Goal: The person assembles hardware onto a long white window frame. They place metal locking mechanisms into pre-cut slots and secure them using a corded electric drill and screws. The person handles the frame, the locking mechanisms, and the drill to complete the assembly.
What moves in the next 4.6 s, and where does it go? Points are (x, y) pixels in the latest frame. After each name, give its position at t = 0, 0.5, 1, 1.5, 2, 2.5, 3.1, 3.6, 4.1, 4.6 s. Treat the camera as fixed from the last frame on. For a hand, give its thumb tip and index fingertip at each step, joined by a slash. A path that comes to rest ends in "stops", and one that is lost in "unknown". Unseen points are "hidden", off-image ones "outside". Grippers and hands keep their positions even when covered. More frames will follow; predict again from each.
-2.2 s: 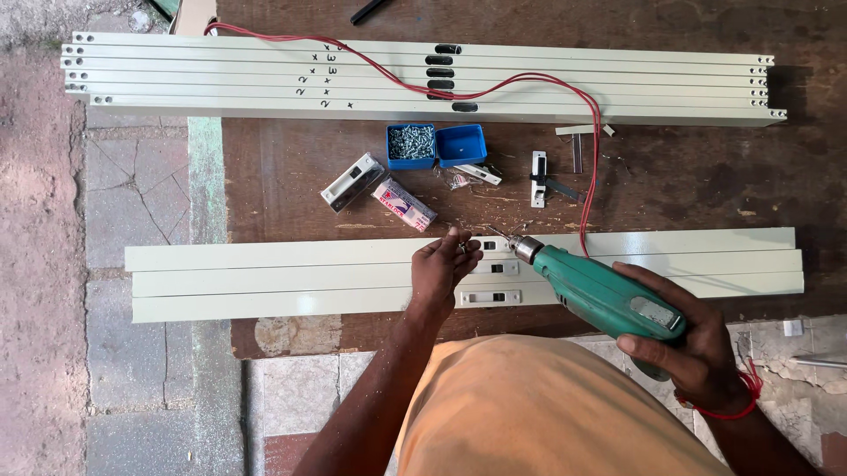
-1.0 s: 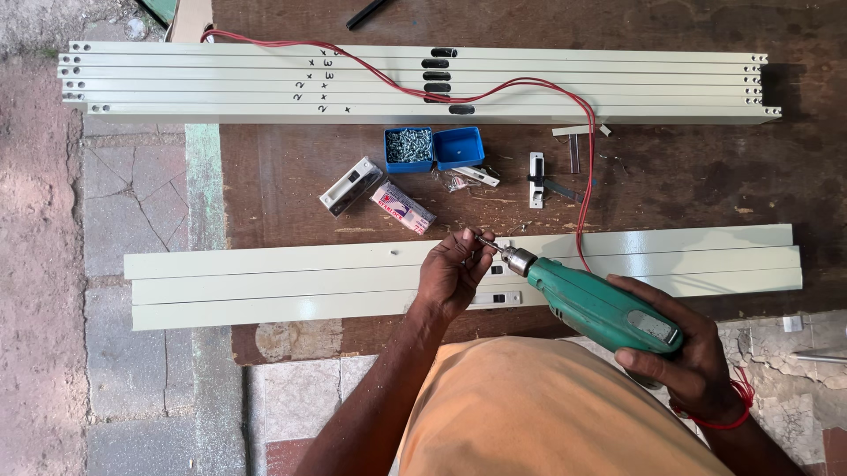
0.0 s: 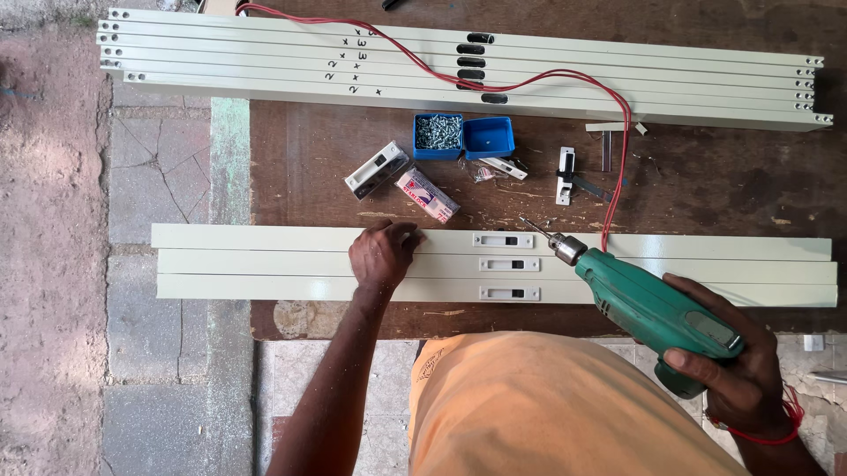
green corded electric drill: (648, 309) (641, 297) (612, 287) (599, 274) (578, 250) (584, 249) (574, 249) (628, 283) (606, 330) (602, 324)
left hand: (420, 237)/(413, 228) (475, 229)/(474, 222) (514, 249)/(515, 239) (514, 250)/(515, 240) (517, 250)/(516, 242) (518, 250)/(514, 247) (519, 249)/(516, 245) (481, 236)/(481, 219) (468, 250)/(476, 261) (474, 230)/(484, 229)
right hand: (676, 356)/(673, 284) (660, 340)/(663, 276) (615, 321)/(623, 264) (605, 306)/(608, 249) (580, 286)/(573, 222) (597, 284)/(574, 223) (594, 286)/(573, 222) (626, 326)/(636, 249) (611, 380)/(624, 304) (605, 371)/(615, 297)

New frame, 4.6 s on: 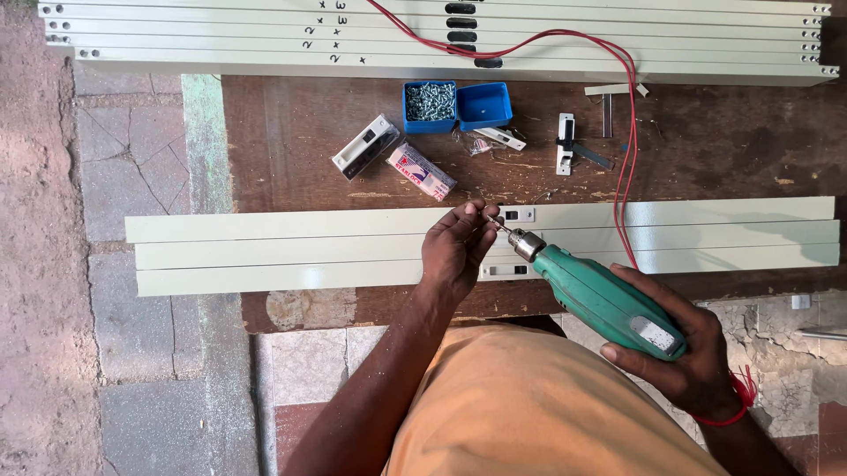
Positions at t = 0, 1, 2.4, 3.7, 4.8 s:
green corded electric drill: (606, 301) (661, 256) (565, 278) (530, 255) (620, 274)
left hand: (468, 208)/(479, 206) (482, 253)/(471, 240) (486, 249)/(482, 238) (487, 254)/(485, 245) (483, 199)/(491, 210)
right hand: (610, 350)/(619, 273) (658, 299)/(688, 222) (566, 324)/(562, 249) (542, 285)/(511, 231) (631, 332)/(643, 251)

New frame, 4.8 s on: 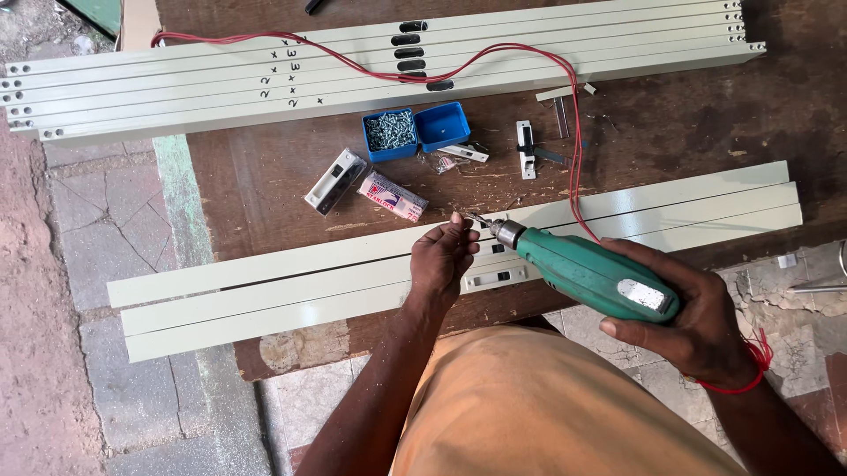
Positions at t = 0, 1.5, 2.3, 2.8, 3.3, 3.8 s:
green corded electric drill: (592, 274) (632, 271) (590, 271) (566, 260) (557, 245) (642, 257)
left hand: (456, 218)/(466, 227) (513, 256)/(505, 243) (509, 254)/(503, 247) (507, 254)/(503, 247) (508, 256)/(505, 249) (468, 244)/(468, 227)
right hand: (610, 329)/(609, 248) (639, 317)/(648, 245) (592, 313)/(594, 246) (589, 298)/(560, 235) (575, 284)/(546, 224) (650, 309)/(656, 229)

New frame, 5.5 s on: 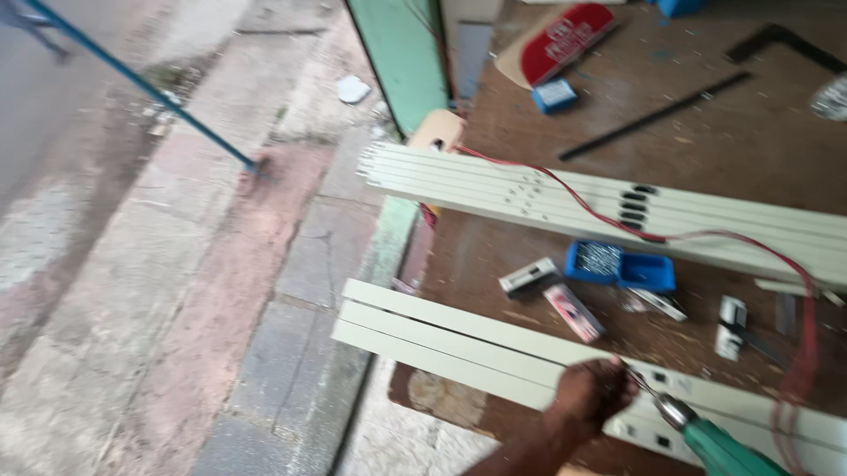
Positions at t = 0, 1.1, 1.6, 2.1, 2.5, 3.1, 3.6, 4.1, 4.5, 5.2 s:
green corded electric drill: (728, 450) outside outside (733, 472) (709, 459) (693, 445) (738, 461) outside outside outside
left hand: (616, 361)/(623, 373) (632, 421)/(630, 403) (632, 428)/(631, 411) (632, 430)/(629, 411) (625, 421)/(631, 412) (629, 425)/(628, 413) (630, 421)/(632, 408) (612, 376)/(624, 365) (623, 397)/(621, 382) (648, 378)/(653, 397)
right hand: outside/(760, 426) outside outside/(749, 446) outside/(733, 438) outside/(688, 420) outside/(679, 414) outside/(727, 419) outside outside outside

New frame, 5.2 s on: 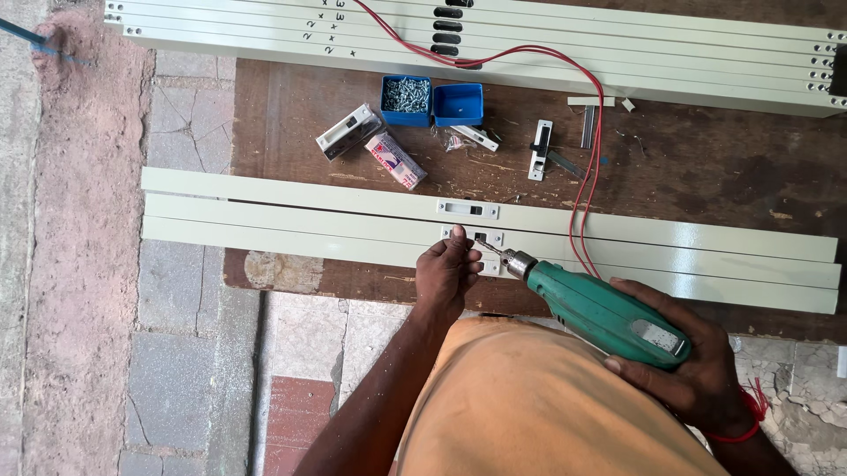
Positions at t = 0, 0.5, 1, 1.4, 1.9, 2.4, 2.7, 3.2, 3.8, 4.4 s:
green corded electric drill: (603, 313) (601, 313) (601, 309) (611, 306) (599, 314) (574, 310) (570, 307) (559, 300) (537, 299) (567, 278)
left hand: (458, 230)/(467, 246) (467, 235)/(473, 237) (463, 231)/(476, 237) (471, 233)/(483, 234) (483, 274)/(486, 260) stops
right hand: (616, 362)/(622, 287) (611, 360)/(616, 286) (611, 359)/(618, 285) (612, 353)/(621, 293) (594, 356)/(601, 283) (562, 348)/(562, 274) (556, 344)/(558, 270) (543, 337)/(541, 260) (522, 333)/(510, 259) (581, 310)/(550, 240)

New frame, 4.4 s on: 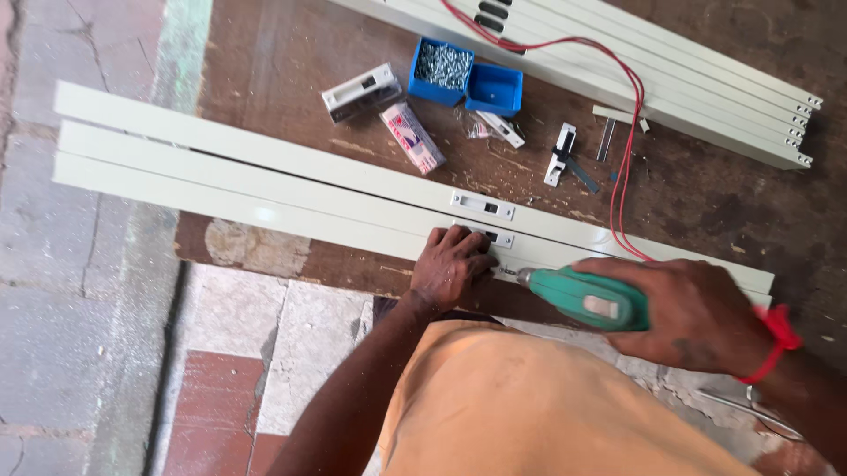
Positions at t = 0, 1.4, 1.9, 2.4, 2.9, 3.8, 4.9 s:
green corded electric drill: (586, 297) (655, 180) stops
long white window frame bar: (434, 194) (468, 185) (478, 186) (469, 194) (447, 201) stops
long white window frame bar: (433, 223) (466, 228) (476, 234) (475, 211) (460, 218) stops
long white window frame bar: (427, 250) (427, 250) (427, 250) (427, 250) (461, 236) (435, 232) (435, 232)
left hand: (488, 275)/(491, 263) (472, 240)/(471, 217) (475, 250)/(473, 226) (478, 233)/(483, 198) (440, 246)/(440, 227) (448, 236)/(441, 176) (442, 225)/(438, 169)
right hand: (616, 339)/(587, 262) (544, 215)/(551, 197) (545, 217)/(550, 198) (542, 240)/(545, 203) (536, 246)/(545, 204) (574, 174)/(580, 164) (500, 216)/(503, 210)

